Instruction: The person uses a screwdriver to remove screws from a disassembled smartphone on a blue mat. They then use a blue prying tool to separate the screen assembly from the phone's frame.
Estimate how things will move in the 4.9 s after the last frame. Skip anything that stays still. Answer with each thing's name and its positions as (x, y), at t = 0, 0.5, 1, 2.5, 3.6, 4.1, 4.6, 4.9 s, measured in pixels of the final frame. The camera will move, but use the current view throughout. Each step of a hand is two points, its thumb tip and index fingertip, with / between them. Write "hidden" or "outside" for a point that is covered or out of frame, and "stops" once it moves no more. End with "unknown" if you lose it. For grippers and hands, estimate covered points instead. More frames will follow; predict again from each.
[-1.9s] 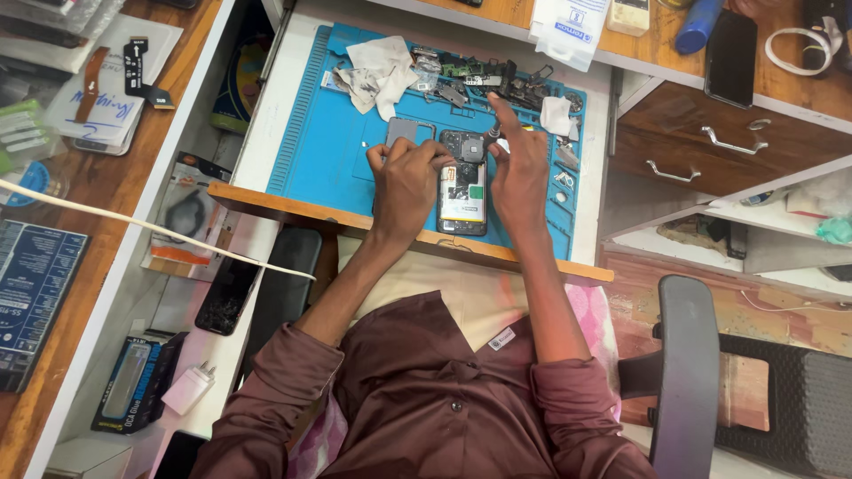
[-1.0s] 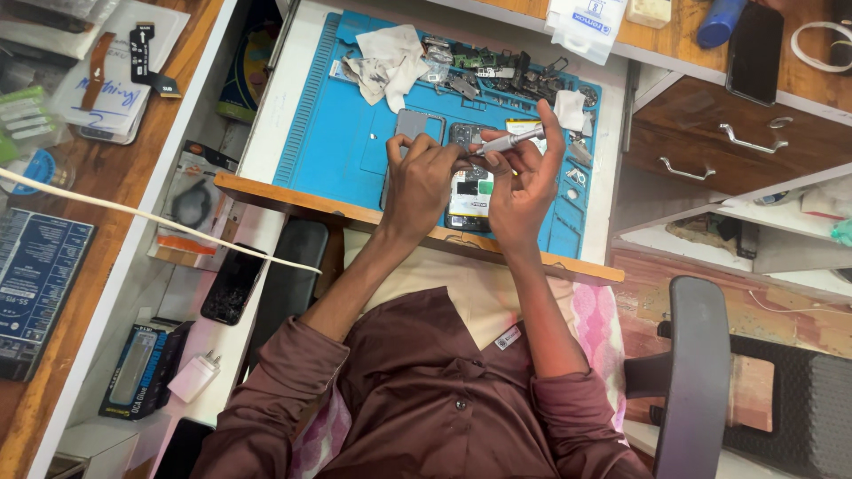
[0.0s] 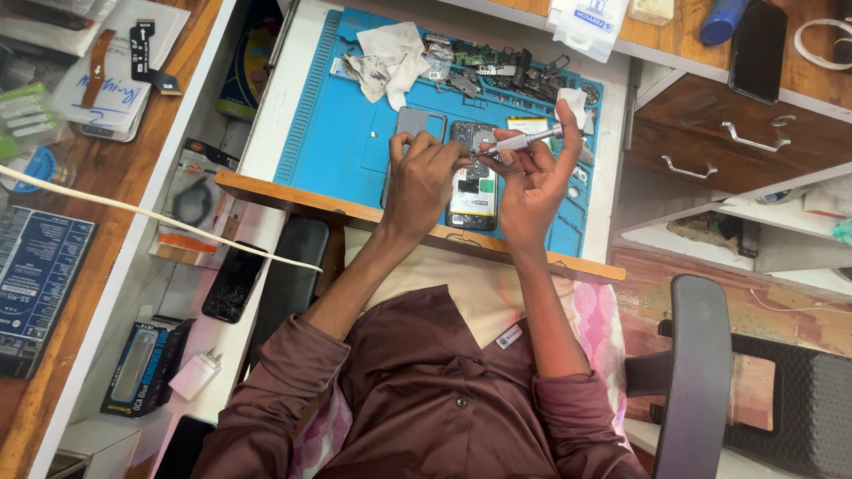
silver precision screwdriver: (519, 140) (517, 132) (513, 132) (514, 135) (490, 123) (490, 122) (495, 121) (505, 127)
right hand: (502, 148)/(563, 106) (503, 135)/(548, 101) (501, 135)/(546, 104) (501, 145)/(545, 108) (488, 138)/(493, 90) (482, 133)/(495, 92) (484, 134)/(501, 91) (491, 133)/(538, 88)

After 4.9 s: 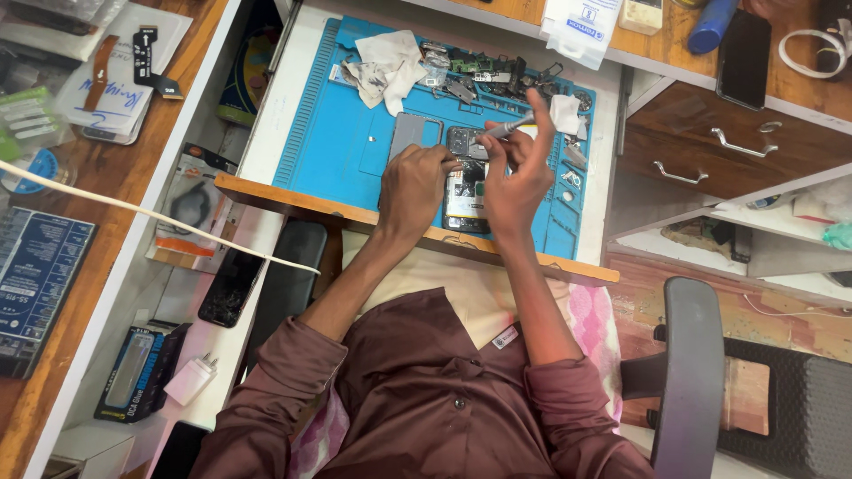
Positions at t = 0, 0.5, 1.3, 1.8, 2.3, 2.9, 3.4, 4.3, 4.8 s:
silver precision screwdriver: (503, 130) (497, 136) (497, 136) (500, 135) (496, 135) (506, 133) (489, 125) stops
left hand: (458, 164)/(449, 163) (460, 160)/(451, 158) (458, 159)/(452, 155) (456, 160)/(451, 157) (456, 159)/(451, 156) (441, 158)/(436, 162) (441, 162)/(432, 167) (443, 172)/(442, 166) (444, 172)/(443, 163)
right hand: (489, 136)/(535, 92) (475, 145)/(530, 98) (477, 145)/(534, 98) (481, 145)/(537, 98) (477, 144)/(531, 97) (487, 130)/(527, 103) (475, 126)/(509, 95) (466, 127)/(503, 87) (467, 128)/(505, 87)

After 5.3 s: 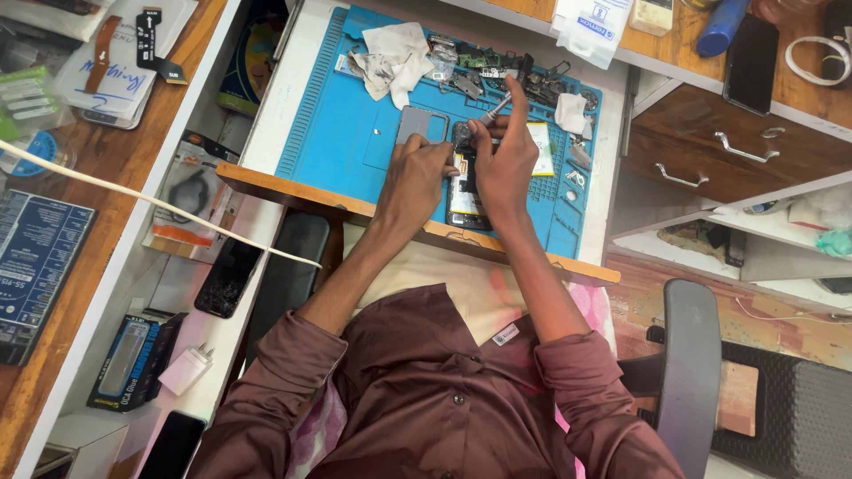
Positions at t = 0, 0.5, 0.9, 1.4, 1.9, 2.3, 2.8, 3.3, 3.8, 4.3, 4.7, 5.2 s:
silver precision screwdriver: (491, 114) (470, 118) (471, 116) (474, 114) (467, 121) (503, 125) (500, 127) (498, 127) (499, 126) (508, 94) (499, 93) (486, 95)
right hand: (473, 122)/(511, 77) (471, 134)/(468, 92) (473, 136)/(472, 87) (469, 133)/(477, 83) (468, 135)/(468, 88) (494, 129)/(542, 90) (489, 133)/(537, 92) (486, 133)/(535, 91) (490, 131)/(539, 88) (495, 100)/(538, 60) (488, 101)/(526, 58) (482, 105)/(504, 54)

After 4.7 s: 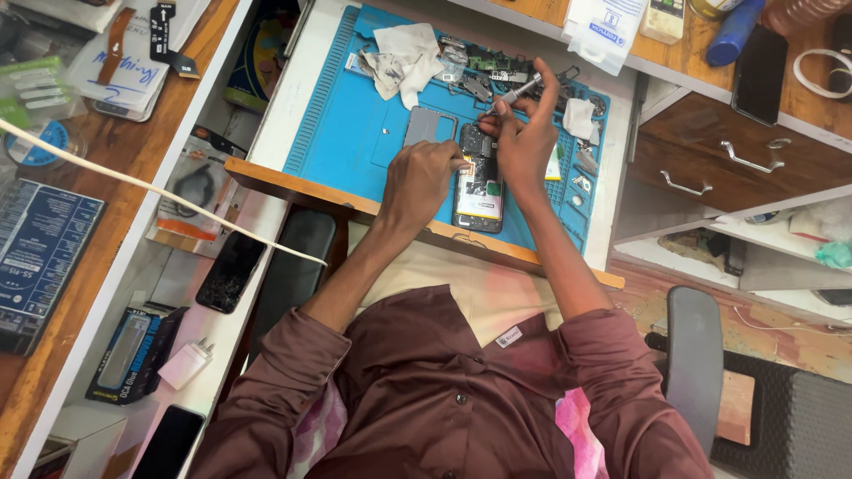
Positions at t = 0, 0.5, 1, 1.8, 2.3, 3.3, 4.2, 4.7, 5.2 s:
silver precision screwdriver: (513, 94) (500, 96) (485, 104) (491, 103) (509, 121) (508, 120) (505, 112) stops
left hand: (466, 161)/(454, 162) (465, 163)/(453, 163) (465, 162)/(455, 161) (460, 142)/(448, 138) (456, 143)/(449, 137) (457, 145)/(447, 140) (456, 152)/(441, 154) stops
right hand: (502, 102)/(541, 61) (496, 106)/(520, 56) (487, 115)/(484, 68) (485, 116)/(509, 59) (496, 133)/(555, 87) (497, 131)/(551, 91) (488, 122)/(531, 84) stops

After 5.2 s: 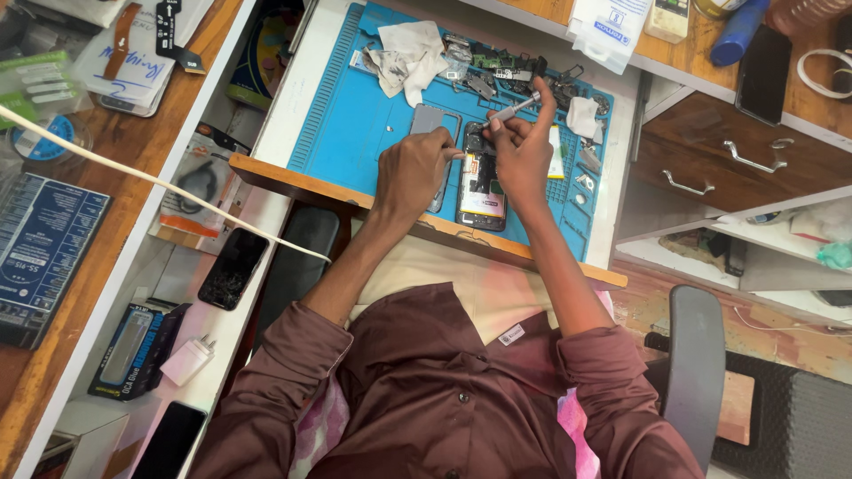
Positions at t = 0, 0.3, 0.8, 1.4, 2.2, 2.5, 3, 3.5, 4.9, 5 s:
silver precision screwdriver: (510, 110) (505, 108) (477, 111) (482, 109) (477, 108) (487, 107) (512, 110) stops
left hand: (461, 151)/(445, 153) (461, 151)/(443, 154) (455, 143)/(442, 146) (455, 139)/(438, 145) (450, 142)/(440, 145) (458, 136)/(450, 133) (467, 143)/(460, 135) stops
right hand: (495, 122)/(538, 82) (491, 120)/(531, 74) (474, 126)/(478, 80) (472, 124)/(494, 71) (478, 125)/(477, 75) (484, 119)/(500, 69) (500, 122)/(558, 73) stops

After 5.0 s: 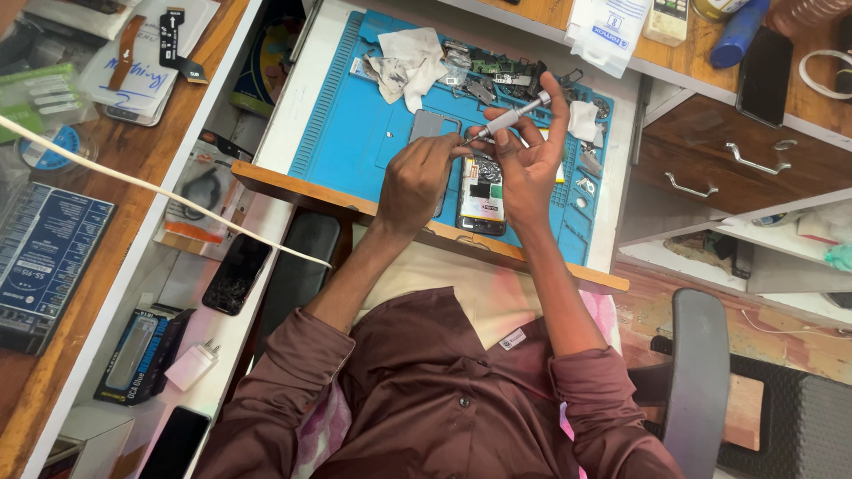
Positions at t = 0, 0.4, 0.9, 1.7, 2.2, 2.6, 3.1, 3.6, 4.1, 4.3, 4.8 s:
silver precision screwdriver: (507, 117) (514, 116) (550, 121) (540, 112) (506, 112) (513, 109) (513, 111) (545, 109) (522, 137) stops
left hand: (458, 153)/(456, 139) (457, 151)/(454, 142) (456, 164)/(462, 155) (457, 162)/(462, 163) (463, 162)/(461, 161) (462, 164)/(459, 161) (464, 161)/(458, 162) (464, 158)/(459, 156) (463, 160)/(463, 150) (461, 161)/(464, 148) (453, 149)/(453, 141)
right hand: (495, 131)/(548, 81) (503, 127)/(556, 79) (536, 121)/(573, 103) (523, 116)/(566, 84) (504, 128)/(508, 84) (508, 120)/(518, 76) (515, 120)/(525, 68) (526, 115)/(586, 76) (504, 148)/(568, 105) stops

